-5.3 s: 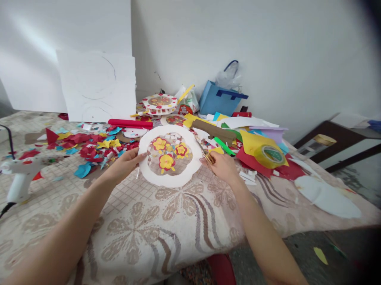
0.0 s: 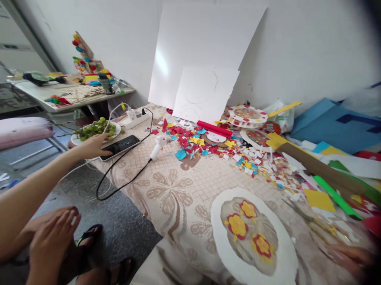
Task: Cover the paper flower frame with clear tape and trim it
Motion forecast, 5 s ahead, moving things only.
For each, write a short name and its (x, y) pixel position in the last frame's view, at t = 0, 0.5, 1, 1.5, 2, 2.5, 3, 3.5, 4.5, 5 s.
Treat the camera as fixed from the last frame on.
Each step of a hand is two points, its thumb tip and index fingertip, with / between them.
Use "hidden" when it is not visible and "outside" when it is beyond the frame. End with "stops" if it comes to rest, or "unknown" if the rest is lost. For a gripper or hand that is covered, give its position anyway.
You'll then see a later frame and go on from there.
white paper frame with yellow flowers: (252, 236) (252, 236) (252, 236) (252, 236) (250, 209) (265, 163) (253, 163) (259, 168) (251, 158) (252, 156)
gold-handled scissors: (314, 222) (314, 222) (314, 222) (314, 222) (314, 222) (329, 221) (328, 181) (329, 190) (301, 191) (320, 189)
left hand: (113, 152)/(111, 135) (121, 153)/(112, 141) (138, 144)/(130, 132) (220, 231)/(216, 204) (231, 199)/(225, 193) (240, 158)/(240, 155) (231, 160)/(232, 156) (246, 170)/(242, 166) (236, 164)/(235, 161) (237, 164)/(236, 161)

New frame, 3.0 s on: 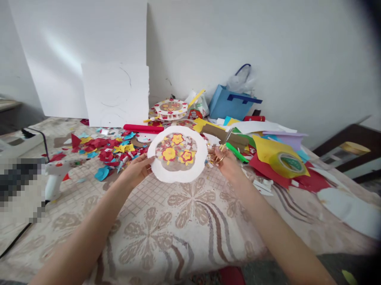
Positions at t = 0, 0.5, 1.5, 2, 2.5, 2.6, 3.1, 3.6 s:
gold-handled scissors: (222, 148) (224, 155) (212, 162) (218, 157) (213, 162) (212, 162) (212, 159) (212, 157)
left hand: (156, 159)/(155, 155) (167, 164)/(166, 161) (160, 162)/(159, 158) (161, 161)/(161, 158) (163, 163)/(162, 159) (163, 163)/(163, 159) stops
right hand: (215, 149)/(215, 151) (212, 158)/(218, 156) (207, 165)/(214, 170) (226, 152)/(210, 168) (207, 164)/(213, 171) (206, 164)/(214, 170) stops

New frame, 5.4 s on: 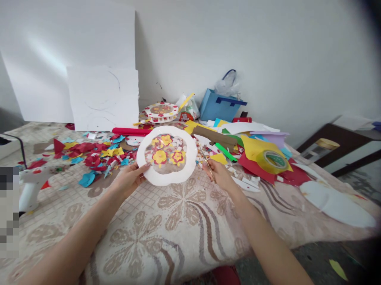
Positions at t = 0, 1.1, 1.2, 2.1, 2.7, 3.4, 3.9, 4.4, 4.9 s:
white paper frame with yellow flowers: (167, 155) (168, 158) (168, 158) (166, 157) (168, 162) (169, 161) (169, 165) stops

